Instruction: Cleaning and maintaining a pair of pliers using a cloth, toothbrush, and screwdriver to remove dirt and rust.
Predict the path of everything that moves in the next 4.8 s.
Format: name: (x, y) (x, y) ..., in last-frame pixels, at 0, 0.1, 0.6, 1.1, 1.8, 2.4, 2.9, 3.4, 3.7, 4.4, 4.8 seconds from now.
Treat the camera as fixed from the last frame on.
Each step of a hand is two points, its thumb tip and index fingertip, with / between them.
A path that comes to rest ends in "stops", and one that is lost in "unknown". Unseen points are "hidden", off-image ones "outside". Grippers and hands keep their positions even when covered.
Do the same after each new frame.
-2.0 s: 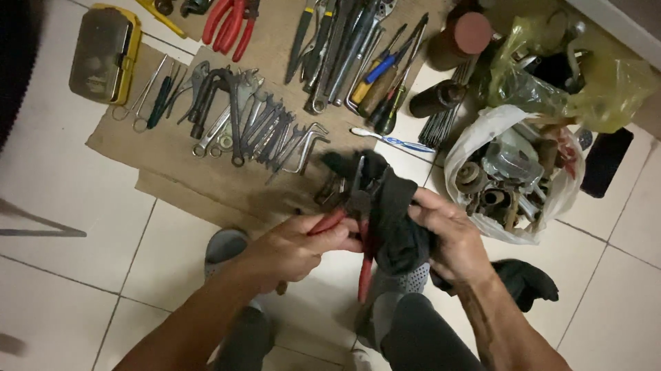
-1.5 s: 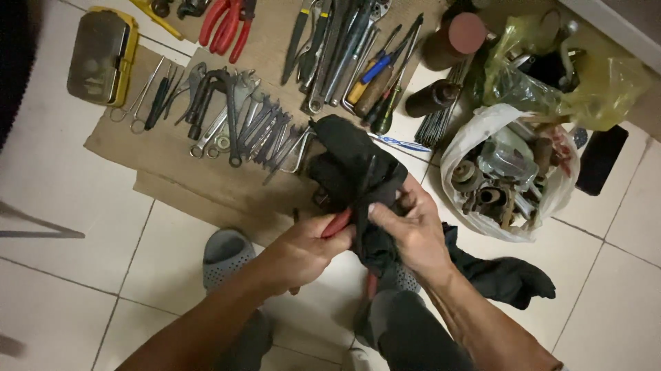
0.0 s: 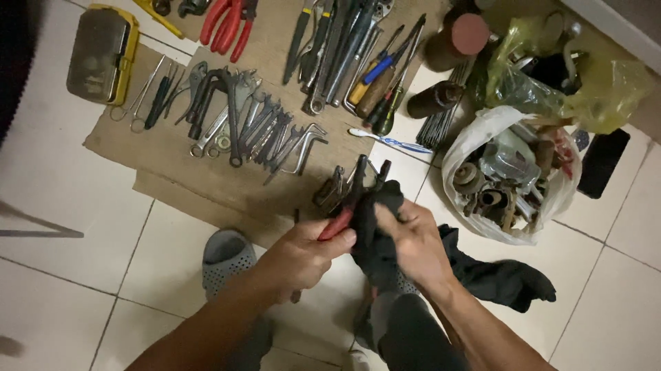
red-handled combination pliers: (354, 204) (353, 203) (355, 205) (363, 202) (348, 207) (363, 203) (368, 217) (361, 216) (361, 223) (347, 225) (352, 226)
black cloth: (378, 229) (374, 226) (369, 215) (382, 222) (362, 200) (376, 195) (393, 186) (386, 192) (391, 204) (378, 208) (379, 197)
left hand: (353, 229)/(338, 248) (353, 225)/(339, 251) (360, 235)/(348, 251) (356, 244)/(371, 243) (341, 232)/(343, 194) (352, 239)/(349, 193) (365, 241)/(355, 201) (362, 242)/(349, 220) (367, 261)/(356, 247) (352, 245)/(347, 239) (359, 247)/(346, 244)
right hand: (379, 220)/(372, 204) (367, 221)/(365, 222) (369, 204)/(365, 208) (395, 199)/(380, 190) (358, 196)/(360, 194) (383, 203)/(380, 204) (418, 169)/(401, 174) (400, 182)/(394, 191) (401, 186)/(396, 187) (375, 210)/(383, 168) (390, 188)/(391, 183)

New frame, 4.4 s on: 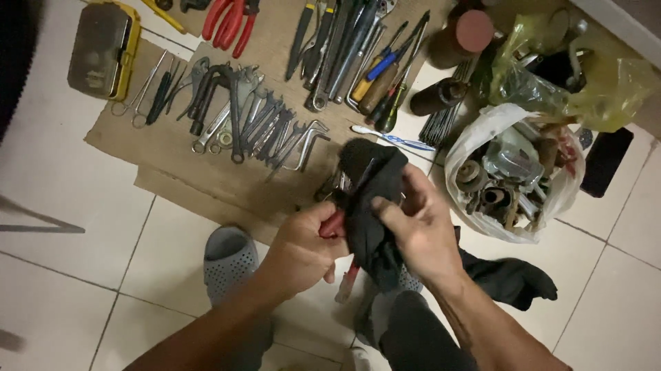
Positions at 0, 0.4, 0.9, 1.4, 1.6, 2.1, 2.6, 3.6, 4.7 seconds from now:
red-handled combination pliers: (343, 224) (348, 225) (357, 225) (357, 227) (359, 220) (345, 226) (349, 216) (352, 208) (345, 210)
black cloth: (374, 206) (375, 195) (386, 202) (372, 199) (403, 185) (365, 198) (404, 197) (413, 187) (400, 226)
left hand: (348, 244)/(343, 238) (355, 246)/(342, 243) (358, 259)/(341, 254) (355, 258)/(344, 253) (355, 251)/(344, 245) (340, 243)/(336, 238) (353, 252)/(337, 246) (320, 244)/(331, 222) (340, 231)/(328, 222)
right hand: (371, 208)/(379, 166) (386, 186)/(387, 180) (406, 182)/(399, 173) (381, 179)/(390, 196) (452, 149)/(438, 151) (377, 178)/(376, 185) (437, 178)/(423, 178) (418, 220)/(397, 208) (396, 225)/(377, 217)

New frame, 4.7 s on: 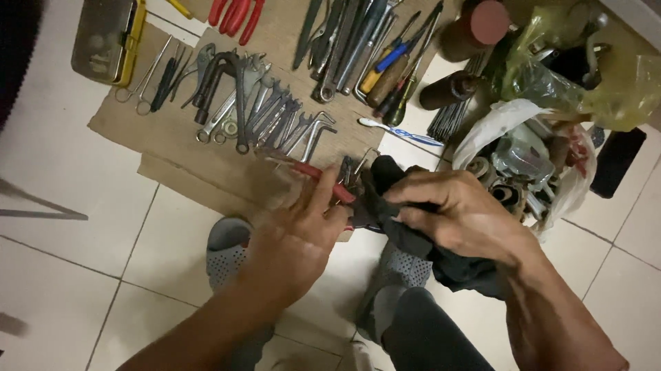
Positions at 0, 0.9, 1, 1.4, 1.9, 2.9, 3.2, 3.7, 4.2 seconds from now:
red-handled combination pliers: (351, 204) (353, 203) (353, 203) (343, 205) (345, 200) (343, 186) (346, 184) (344, 182) (349, 184)
black cloth: (408, 222) (419, 202) (409, 194) (379, 192) (379, 185) (396, 196) (388, 205) (385, 180) (416, 200)
left hand: (345, 226)/(333, 216) (331, 215)/(327, 210) (327, 217)/(326, 207) (331, 223)/(326, 216) (337, 226)/(336, 212) (321, 203)/(310, 196) (332, 201)/(314, 192) (327, 203)/(318, 190) (337, 204)/(320, 187)
right hand: (403, 220)/(384, 212) (431, 206)/(437, 193) (413, 217)/(410, 200) (389, 218)/(404, 224) (379, 230)/(392, 229) (387, 216)/(387, 192) (384, 207)/(384, 195) (369, 213)/(367, 190) (449, 197)/(449, 169)

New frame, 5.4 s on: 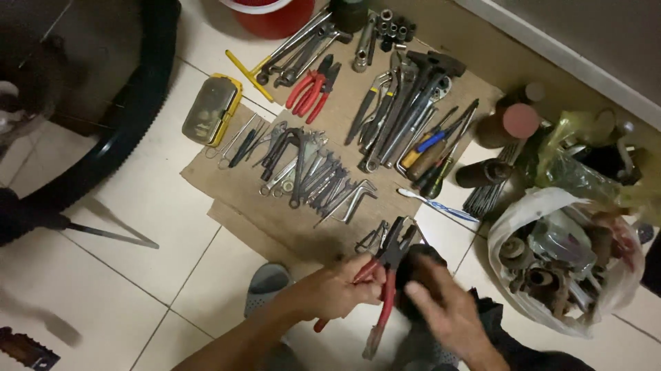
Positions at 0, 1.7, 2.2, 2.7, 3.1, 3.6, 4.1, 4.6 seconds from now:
red-handled combination pliers: (388, 260) (336, 62) (343, 56) (345, 73) stops
black cloth: (418, 278) hidden hidden (393, 283) (398, 283) (400, 280) (395, 286) (408, 273)
black and yellow groove-joint pliers: (381, 95) (381, 95) (381, 95) (381, 95) (390, 62) (401, 57) (415, 46) (466, 64)
left hand: (374, 290)/(375, 287) (326, 105)/(310, 86) (331, 95)/(314, 76) (342, 103)/(328, 97) (359, 107)/(331, 98) (351, 116)/(339, 92) (359, 108)/(350, 97) (370, 142)/(357, 132)

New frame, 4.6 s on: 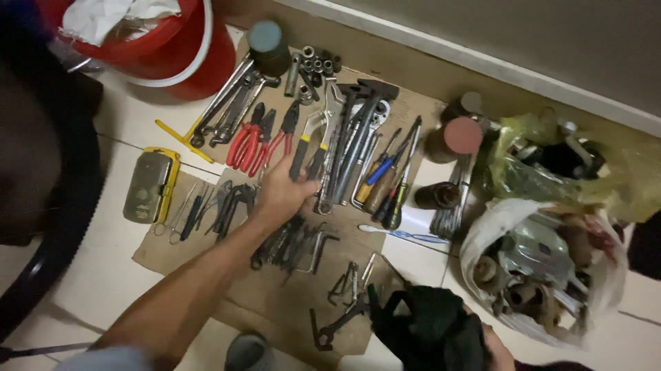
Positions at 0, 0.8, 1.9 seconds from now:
black cloth: (397, 308) (403, 269) (408, 289)
black and yellow groove-joint pliers: (314, 143) (357, 295) (323, 368)
left hand: (320, 188)/(306, 181) (364, 346)/(347, 336) outside

